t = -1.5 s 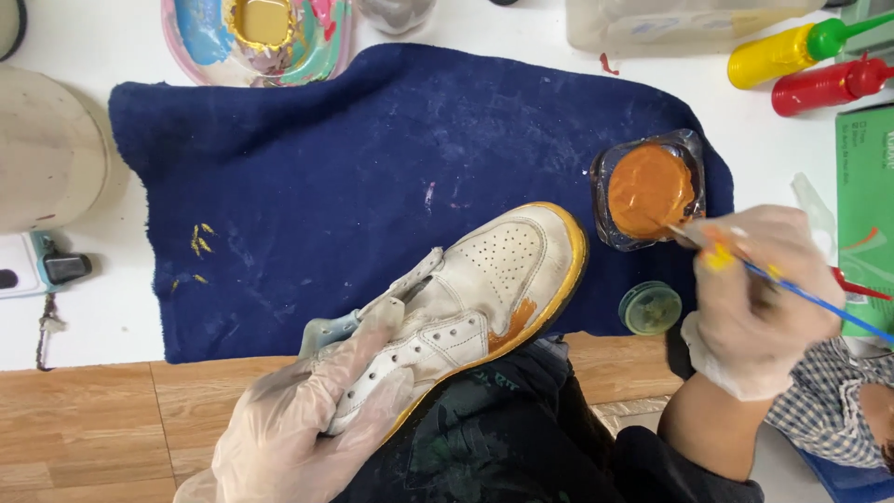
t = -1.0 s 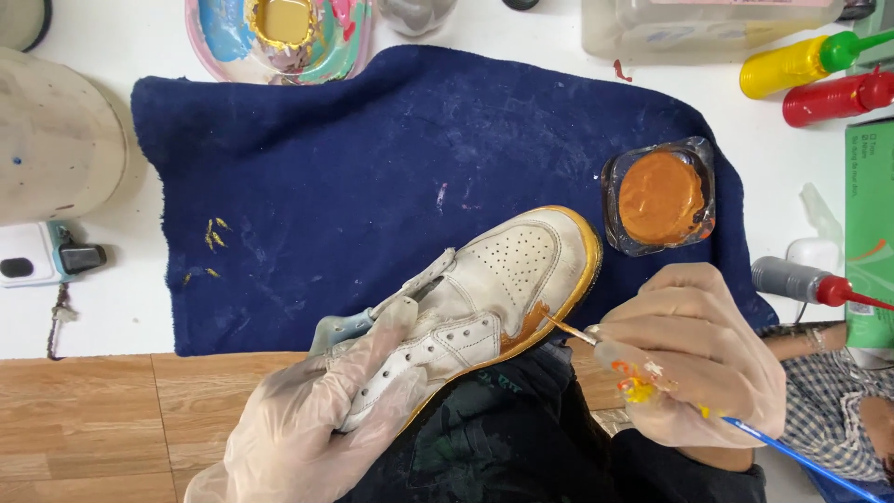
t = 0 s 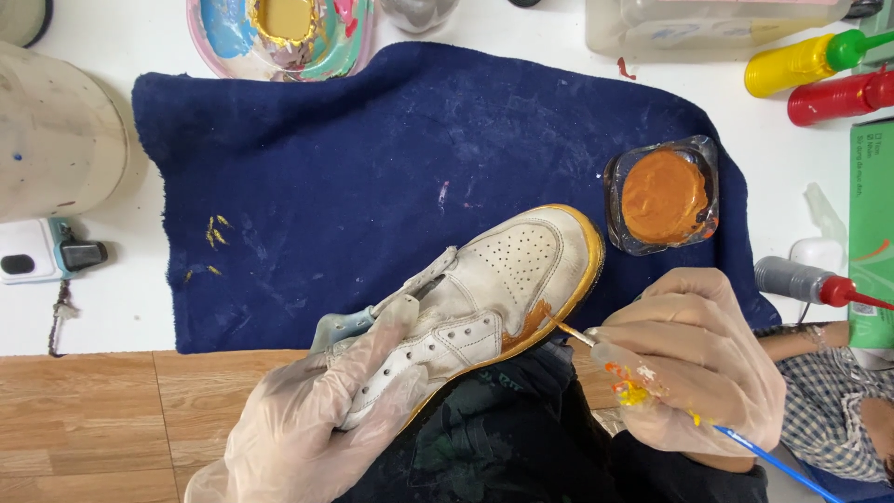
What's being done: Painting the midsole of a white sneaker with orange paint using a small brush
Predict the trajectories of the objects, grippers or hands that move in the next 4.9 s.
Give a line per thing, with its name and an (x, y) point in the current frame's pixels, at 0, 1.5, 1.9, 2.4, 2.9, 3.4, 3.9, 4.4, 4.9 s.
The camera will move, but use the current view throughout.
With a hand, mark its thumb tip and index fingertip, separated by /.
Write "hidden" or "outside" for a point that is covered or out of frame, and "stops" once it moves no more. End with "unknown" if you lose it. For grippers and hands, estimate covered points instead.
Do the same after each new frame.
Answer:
small blue-handled paintbrush: (704, 422) (699, 429) (712, 422) (701, 425) (690, 426) (695, 430) (703, 436) (690, 440) (807, 271)
right hand: (624, 392)/(636, 363) (620, 391)/(619, 364) (623, 387)/(633, 364) (621, 388)/(615, 361) (615, 383)/(610, 359) (610, 388)/(611, 366) (619, 398)/(612, 372) (610, 402)/(602, 374) (716, 222)/(725, 213)

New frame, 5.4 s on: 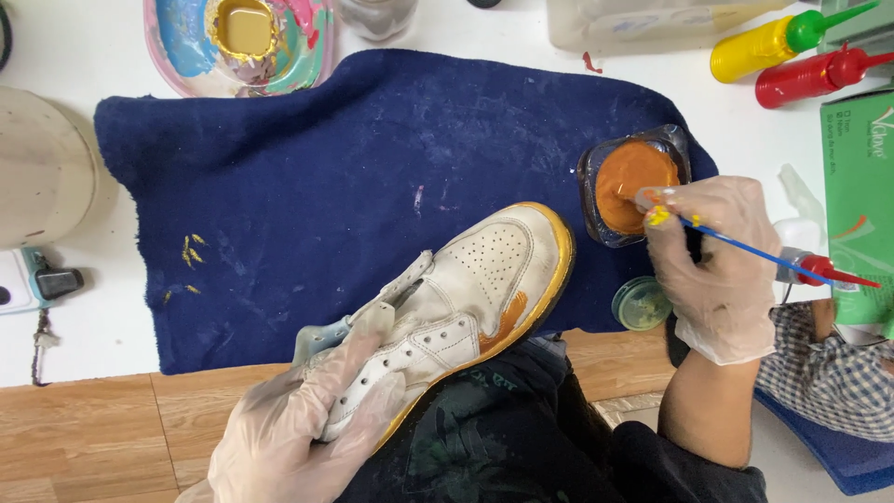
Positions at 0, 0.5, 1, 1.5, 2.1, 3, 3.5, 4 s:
small blue-handled paintbrush: (729, 242) (756, 384) (675, 402) (674, 407) (674, 405) (678, 396) (671, 400) (686, 395)
left hand: (387, 391)/(372, 316) (390, 395)/(371, 320) (393, 397)/(370, 321) (393, 396)/(370, 319) (393, 397)/(369, 320) (400, 400)/(373, 320) stops
right hand: (662, 206)/(668, 206) (665, 349)/(680, 364) (593, 386)/(600, 354) (582, 379)/(593, 357) (583, 379)/(593, 356) (594, 369)/(592, 345) (591, 370)/(591, 345) (600, 371)/(595, 345)

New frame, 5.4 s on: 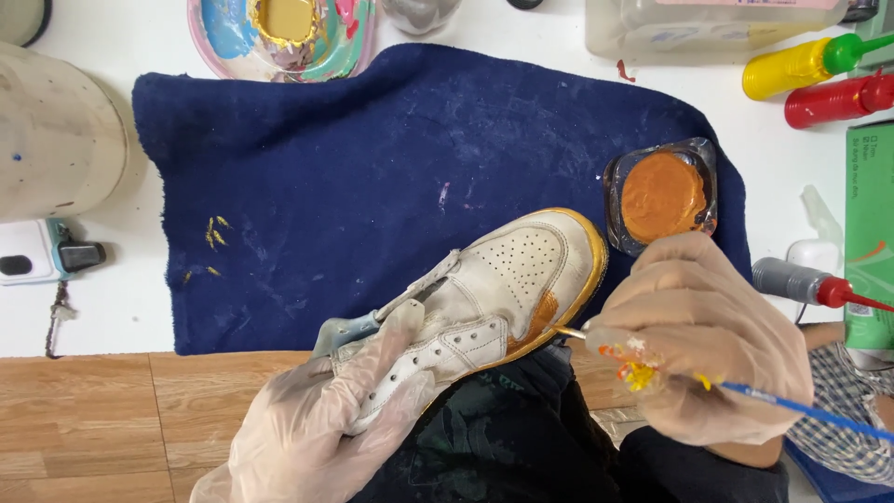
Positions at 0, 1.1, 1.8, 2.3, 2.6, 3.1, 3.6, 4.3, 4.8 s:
small blue-handled paintbrush: (726, 386) (730, 388) (711, 392) (719, 403) (721, 404) (706, 410) (691, 413) (704, 423) (678, 430)
right hand: (636, 372)/(633, 345) (630, 368)/(633, 352) (629, 382)/(628, 350) (628, 394)/(625, 359) (625, 391)/(624, 357) (623, 394)/(620, 359) (610, 394)/(609, 365) (614, 392)/(616, 372) (588, 381)/(601, 377)

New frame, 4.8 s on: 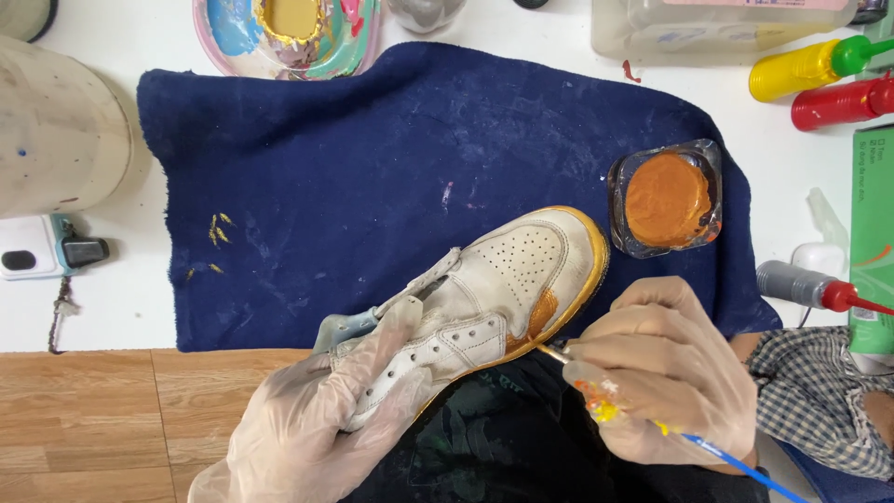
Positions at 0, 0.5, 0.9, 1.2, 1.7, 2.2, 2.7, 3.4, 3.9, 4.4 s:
small blue-handled paintbrush: (680, 435) (704, 424) (696, 421) (700, 409) (710, 408) (693, 418) (704, 422) (697, 425) (701, 438) (702, 448)
right hand: (590, 384)/(604, 380) (609, 393)/(620, 373) (606, 379)/(614, 362) (617, 382)/(625, 354) (620, 384)/(624, 353) (608, 377)/(608, 355) (610, 383)/(616, 354) (602, 374)/(610, 358) (607, 395)/(623, 379) (589, 388)/(614, 382)

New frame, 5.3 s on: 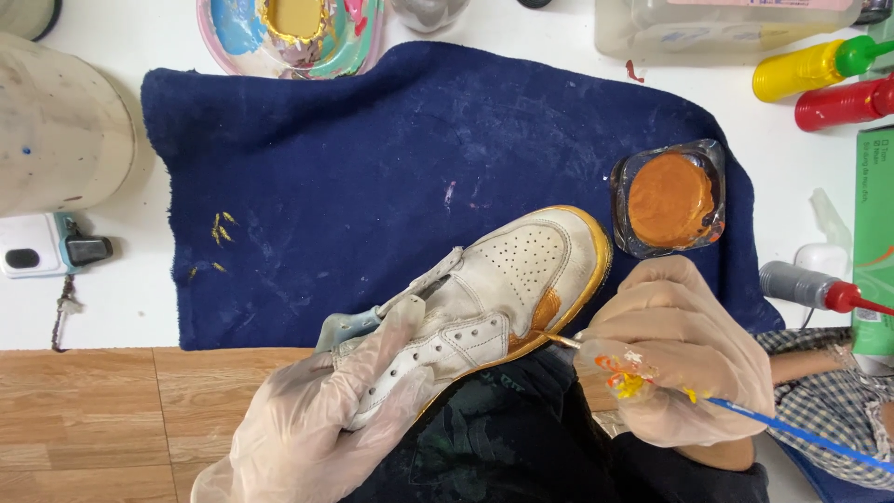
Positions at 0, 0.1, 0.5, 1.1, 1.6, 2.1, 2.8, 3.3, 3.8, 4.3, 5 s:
small blue-handled paintbrush: (708, 398) (712, 405) (706, 403) (717, 417) (721, 428) (717, 430) (725, 417) (715, 419) (736, 389) (746, 395) (750, 395)
right hand: (622, 388)/(624, 355) (627, 388)/(625, 355) (616, 376)/(622, 353) (627, 391)/(627, 362) (626, 399)/(633, 372) (621, 398)/(631, 376) (633, 390)/(632, 359) (633, 389)/(624, 360) (645, 365)/(641, 343) (651, 365)/(647, 346) (655, 362)/(633, 346)

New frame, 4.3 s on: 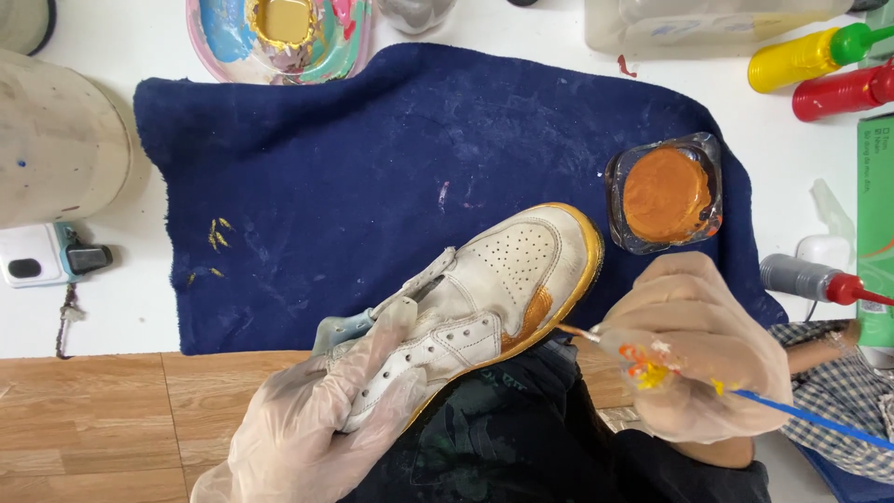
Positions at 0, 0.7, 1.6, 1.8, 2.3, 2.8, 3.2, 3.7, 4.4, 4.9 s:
white sneaker: (451, 314) (451, 316) (450, 314) (450, 315) (450, 316) (451, 316) (451, 316) (442, 322) (419, 353) (396, 317)
small blue-handled paintbrush: (735, 391) (739, 392) (731, 364) (726, 373) (726, 363) (721, 369) (722, 360) (820, 388) (841, 291) (838, 302)
left hand: (408, 392)/(393, 316) (408, 390)/(392, 314) (406, 389)/(394, 317) (406, 387)/(393, 315) (408, 388)/(395, 316) (408, 389)/(396, 315) (408, 392)/(396, 316) (405, 375)/(390, 285) (381, 387)/(369, 316) (402, 350)/(415, 317)
right hand: (640, 363)/(636, 344) (644, 360)/(623, 344) (637, 334)/(626, 316) (639, 342)/(631, 323) (637, 325)/(619, 310) (635, 335)/(616, 317) (633, 319)/(615, 303) (776, 380)/(831, 371) (818, 273)/(843, 273) (812, 276)/(828, 274)

